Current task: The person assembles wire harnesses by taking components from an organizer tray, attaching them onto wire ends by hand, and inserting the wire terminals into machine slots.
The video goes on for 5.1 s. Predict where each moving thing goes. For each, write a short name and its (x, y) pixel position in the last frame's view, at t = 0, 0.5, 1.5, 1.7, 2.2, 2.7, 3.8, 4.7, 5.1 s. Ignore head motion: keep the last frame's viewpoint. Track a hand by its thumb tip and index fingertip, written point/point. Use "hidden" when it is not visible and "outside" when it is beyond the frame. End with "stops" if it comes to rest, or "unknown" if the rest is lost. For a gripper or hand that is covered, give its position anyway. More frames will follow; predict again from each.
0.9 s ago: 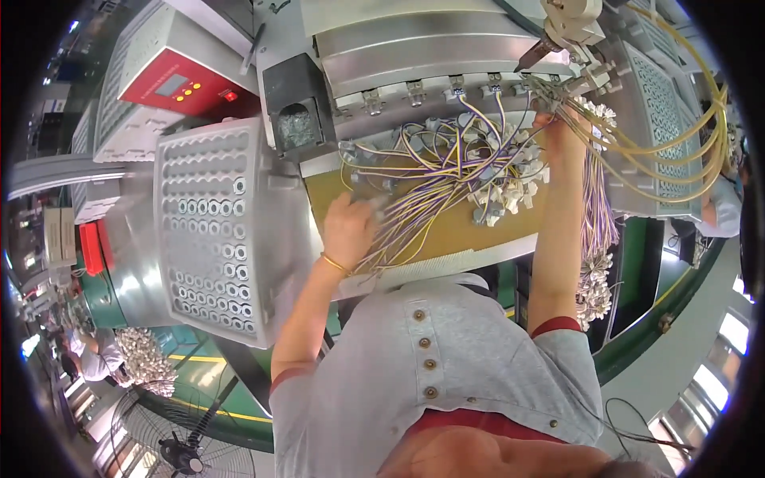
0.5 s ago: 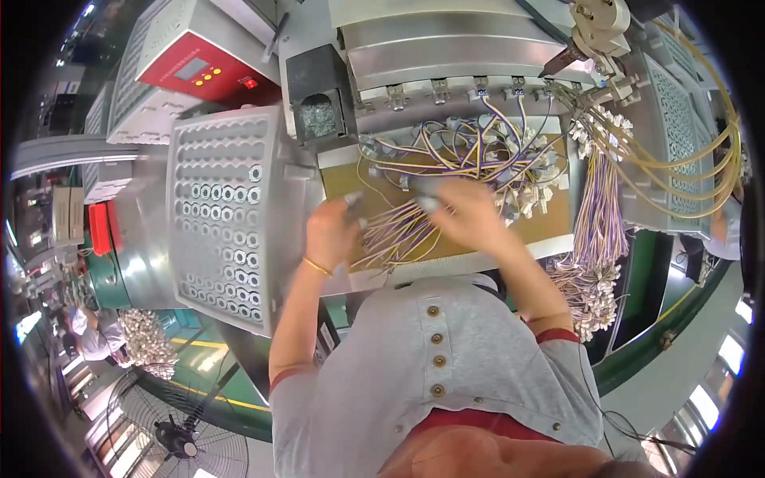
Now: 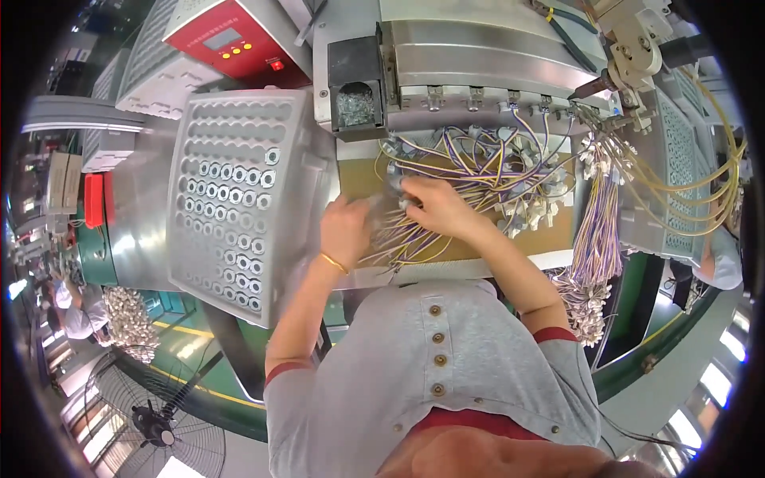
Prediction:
purple and yellow wire harness with gray connector: (409, 201) (387, 207) (407, 193) (415, 196) (423, 197) (425, 203) (447, 125) (439, 132) (439, 132)
small round metal ring: hidden (355, 204) (384, 194) (394, 198) (400, 198) (407, 199) hidden hidden hidden
small round metal ring: (271, 155) (271, 155) (271, 155) (271, 155) (271, 155) (271, 155) (271, 155) (268, 159) (339, 182)
left hand: (368, 218)/(378, 197) (365, 209)/(357, 188) (377, 206)/(374, 178) (391, 210)/(387, 178) (395, 212)/(391, 179) (393, 203)/(397, 182) (396, 211)/(407, 201) (268, 163)/(256, 160) (343, 187)/(341, 165)
right hand: (408, 205)/(406, 194) (399, 206)/(392, 198) (412, 196)/(415, 192) (417, 200)/(421, 196) (428, 200)/(440, 197) (416, 217)/(415, 207) (444, 117)/(439, 124) (431, 196)/(434, 192) (426, 193)/(429, 187)

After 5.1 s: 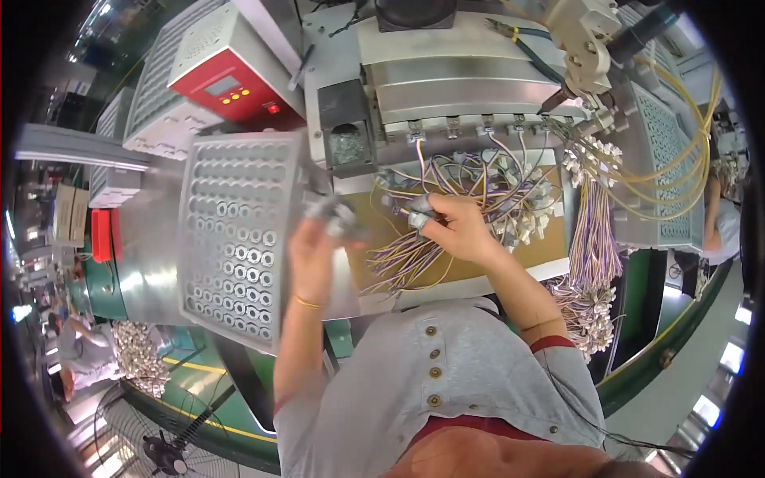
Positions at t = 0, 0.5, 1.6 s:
purple and yellow wire harness with gray connector: (416, 213) (427, 222) (437, 225)
small round metal ring: (338, 216) (409, 226) (423, 228)
left hand: (342, 220)/(339, 200) (405, 239)/(400, 209) (416, 244)/(410, 212)
right hand: (418, 220)/(421, 214) (427, 227)/(435, 222) (440, 230)/(451, 226)

